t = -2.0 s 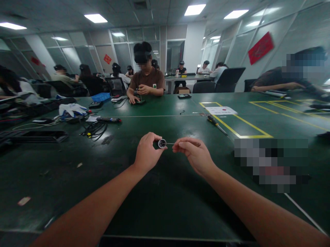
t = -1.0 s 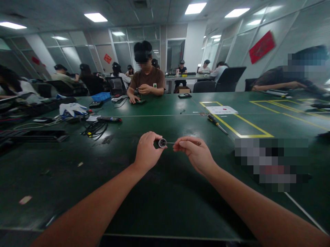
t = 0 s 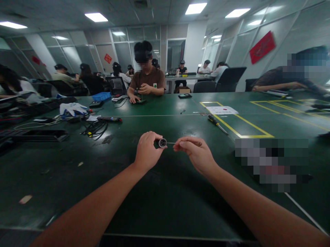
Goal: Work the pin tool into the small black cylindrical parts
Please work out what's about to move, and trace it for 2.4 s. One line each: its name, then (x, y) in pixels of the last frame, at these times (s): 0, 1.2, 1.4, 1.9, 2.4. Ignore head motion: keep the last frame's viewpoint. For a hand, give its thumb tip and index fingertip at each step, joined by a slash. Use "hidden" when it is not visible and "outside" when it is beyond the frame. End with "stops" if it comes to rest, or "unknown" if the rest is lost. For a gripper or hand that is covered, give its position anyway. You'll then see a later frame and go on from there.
right hand: (179, 143)/(176, 144) (181, 142)/(177, 144) (179, 145)/(174, 149) (176, 146)/(172, 150) (175, 146)/(172, 147)

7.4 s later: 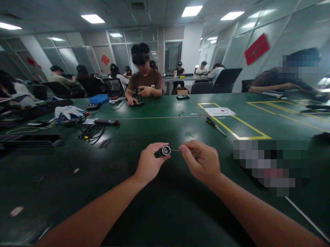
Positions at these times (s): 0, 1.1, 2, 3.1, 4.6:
thin metal pin tool with handle: (185, 151) (184, 153) (181, 153) (180, 153) (177, 148)
black cylindrical part with silver rim: (164, 151) (163, 150) (164, 151) (163, 151) (161, 145)
left hand: (169, 155)/(169, 145) (168, 155)/(168, 145) (169, 156)/(169, 146) (168, 155)/(168, 144) (162, 149)/(162, 140)
right hand: (182, 147)/(179, 151) (183, 148)/(182, 155) (177, 150)/(175, 153) (176, 151)/(174, 153) (173, 150)/(176, 146)

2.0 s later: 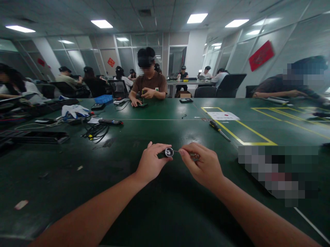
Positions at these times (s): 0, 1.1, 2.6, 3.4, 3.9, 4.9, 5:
black cylindrical part with silver rim: (167, 152) (166, 152) (164, 146) (162, 149) stops
left hand: (172, 157)/(172, 147) (171, 156)/(171, 145) (166, 150)/(166, 141) (166, 152)/(165, 147) (168, 153)/(169, 146) stops
right hand: (181, 150)/(179, 154) (180, 152)/(178, 154) (177, 151)/(180, 147) (178, 151)/(176, 148) (177, 152)/(176, 152) (175, 156)/(173, 154) (175, 156)/(173, 154)

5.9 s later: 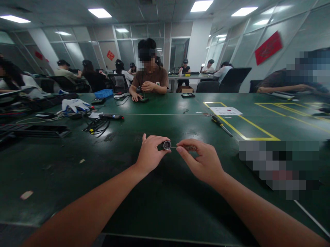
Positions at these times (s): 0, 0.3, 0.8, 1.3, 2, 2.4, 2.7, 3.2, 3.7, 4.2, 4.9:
thin metal pin tool with handle: (183, 148) (183, 148) (182, 148) (177, 154) (176, 152) (177, 150) (180, 146) stops
black cylindrical part with silver rim: (165, 145) (165, 145) (165, 146) (163, 146) (157, 146) (160, 146) stops
left hand: (171, 148)/(170, 141) (171, 148)/(170, 141) (171, 148)/(170, 142) (166, 147)/(167, 144) (164, 148)/(160, 146) (159, 146)/(162, 146) (160, 146)/(164, 143) stops
right hand: (179, 147)/(177, 147) (179, 148)/(177, 147) (178, 149)/(177, 148) (174, 157)/(168, 154) (174, 155)/(166, 153) (174, 152)/(169, 149) (176, 146)/(172, 146) (175, 147)/(172, 145) (177, 144)/(175, 143) stops

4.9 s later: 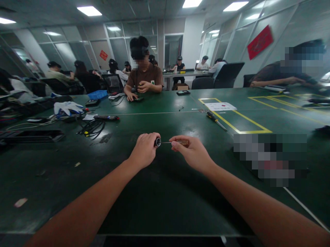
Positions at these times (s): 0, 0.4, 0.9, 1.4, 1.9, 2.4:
right hand: (171, 142)/(168, 141) (171, 141)/(168, 140) (171, 144)/(168, 141) (173, 139)/(171, 139) (174, 138)/(172, 138) (176, 136)/(177, 136)

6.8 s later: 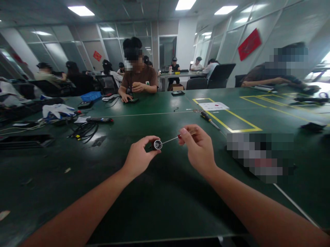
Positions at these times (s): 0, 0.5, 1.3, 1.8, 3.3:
thin metal pin tool with handle: (177, 138) (173, 143) (169, 147) (168, 145) (168, 148)
right hand: (180, 130)/(179, 133) (169, 143)/(169, 142) (164, 149)/(162, 147) (165, 149)/(162, 146) (164, 150)/(161, 149)

